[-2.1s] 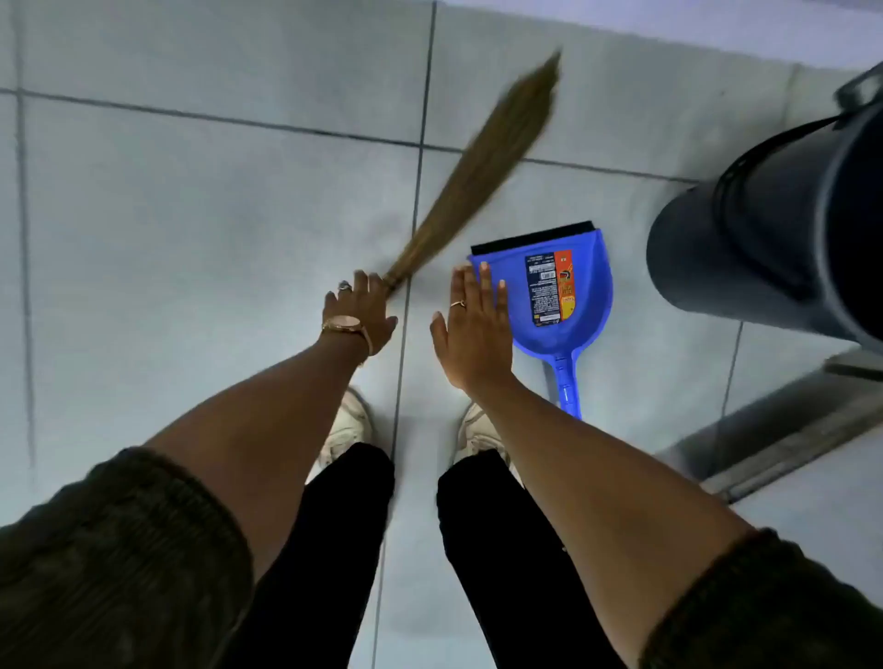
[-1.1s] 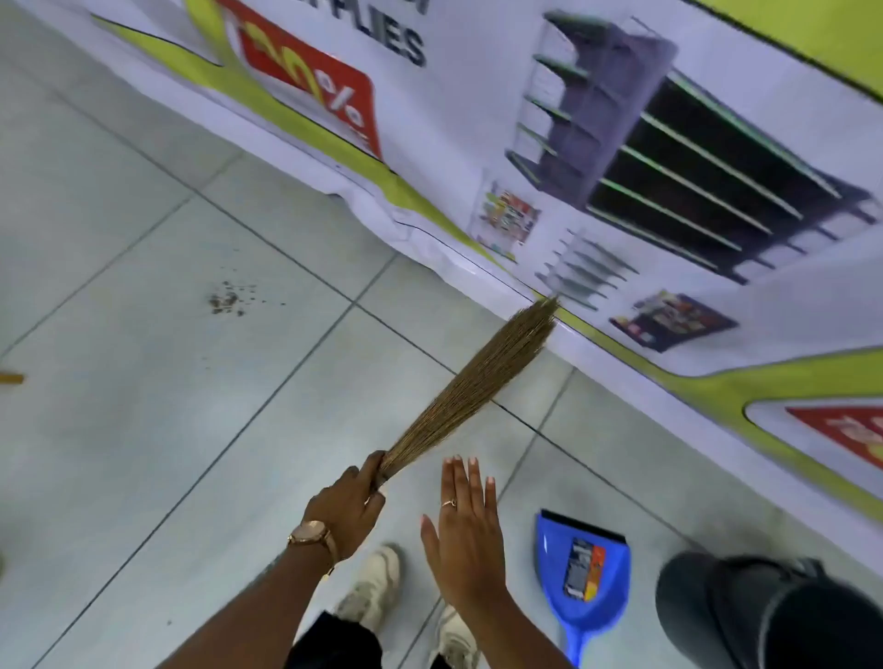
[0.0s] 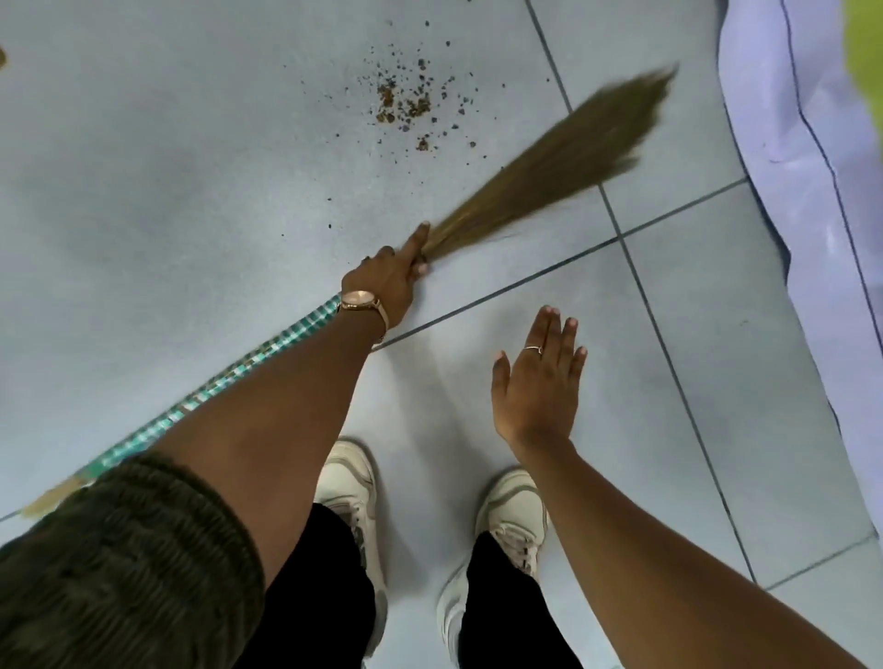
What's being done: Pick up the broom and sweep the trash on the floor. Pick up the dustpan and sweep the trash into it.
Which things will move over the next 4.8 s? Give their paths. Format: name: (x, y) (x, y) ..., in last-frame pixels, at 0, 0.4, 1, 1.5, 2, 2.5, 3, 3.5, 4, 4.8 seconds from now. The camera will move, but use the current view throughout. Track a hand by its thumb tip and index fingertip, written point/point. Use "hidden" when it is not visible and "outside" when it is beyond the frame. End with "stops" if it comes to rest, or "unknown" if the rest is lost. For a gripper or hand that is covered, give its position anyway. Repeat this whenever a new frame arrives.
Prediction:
grass broom with green patterned handle: (455, 232) (347, 241) (213, 257) (349, 242) (305, 31) (347, 98) (301, 270) outside outside outside
small pile of brown crumbs: (411, 103) (379, 75) (373, 106) (396, 85) (411, 72) (413, 112) (416, 154) (418, 185) stops
left hand: (421, 257)/(424, 218) (330, 279)/(315, 239) (213, 302)/(188, 274) (342, 290)/(326, 255) (289, 88)/(266, 28) (320, 134)/(319, 124) (253, 354)/(250, 264) outside outside outside
right hand: (504, 351)/(551, 309) (480, 330)/(528, 283) (402, 319)/(439, 266) (453, 319)/(487, 257) (455, 285)/(506, 216) (476, 279)/(538, 193) (582, 534)/(714, 346) outside outside outside

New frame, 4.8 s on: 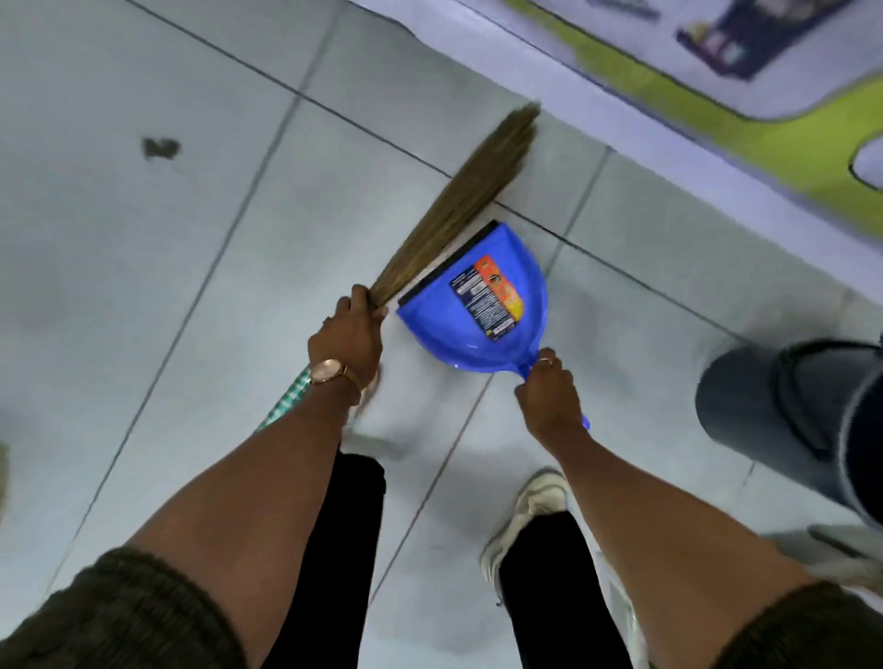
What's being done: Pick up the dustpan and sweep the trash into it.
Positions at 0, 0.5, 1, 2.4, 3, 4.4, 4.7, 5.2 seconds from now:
grass broom with green patterned handle: (395, 276) outside (107, 268) (125, 179) (88, 220) (156, 222) (98, 182) hidden
blue plastic dustpan: (486, 303) (243, 207) (224, 168) (236, 125) (250, 148) (269, 186) (274, 165) (212, 76)
small pile of brown crumbs: (161, 148) (161, 148) (161, 148) hidden (268, 158) (284, 196) (293, 174) (250, 121)
left hand: (384, 302)/(365, 301) outside (116, 296)/(99, 277) (119, 203)/(118, 185) (94, 247)/(66, 217) (155, 244)/(147, 224) (97, 211)/(83, 175) unknown
right hand: (528, 386)/(543, 361) (260, 234)/(273, 206) (257, 171)/(254, 146) (280, 120)/(269, 103) (290, 166)/(292, 141) (310, 209)/(312, 184) (301, 186)/(314, 169) (218, 239)/(318, 155)

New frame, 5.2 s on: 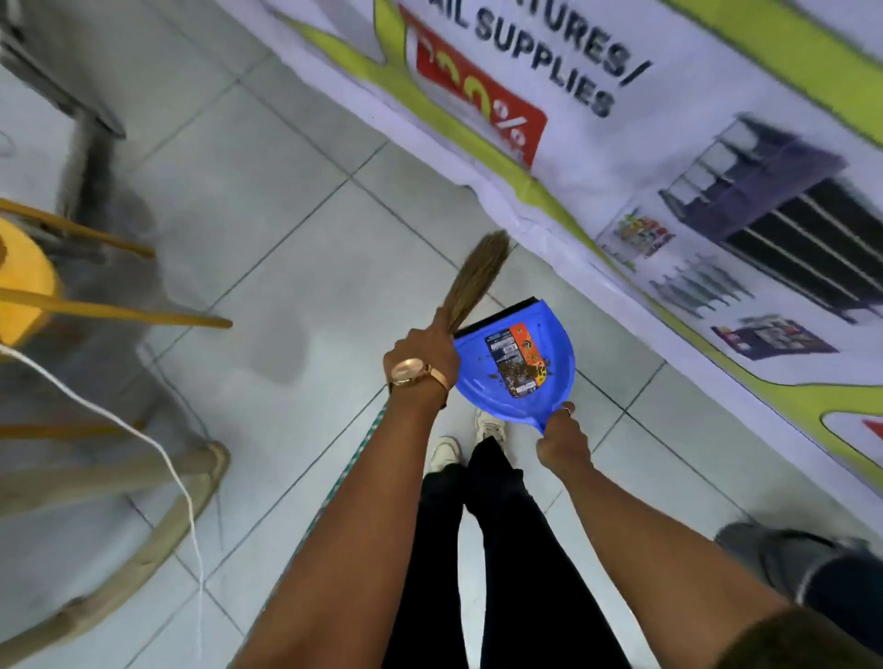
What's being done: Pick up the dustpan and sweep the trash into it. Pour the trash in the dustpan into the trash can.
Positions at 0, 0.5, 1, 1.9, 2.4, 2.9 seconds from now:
grass broom with green patterned handle: (453, 312) (674, 479) outside outside (870, 586) (658, 491)
blue plastic dustpan: (517, 364) (765, 550) outside outside outside (680, 564)
small pile of brown crumbs: (519, 374) (763, 561) outside hidden hidden hidden
left hand: (448, 334)/(443, 304) (665, 502)/(650, 437) outside outside (871, 599)/(858, 552) (642, 504)/(651, 476)
right hand: (543, 438)/(565, 413) outside/(800, 651) outside outside outside (666, 636)/(680, 628)

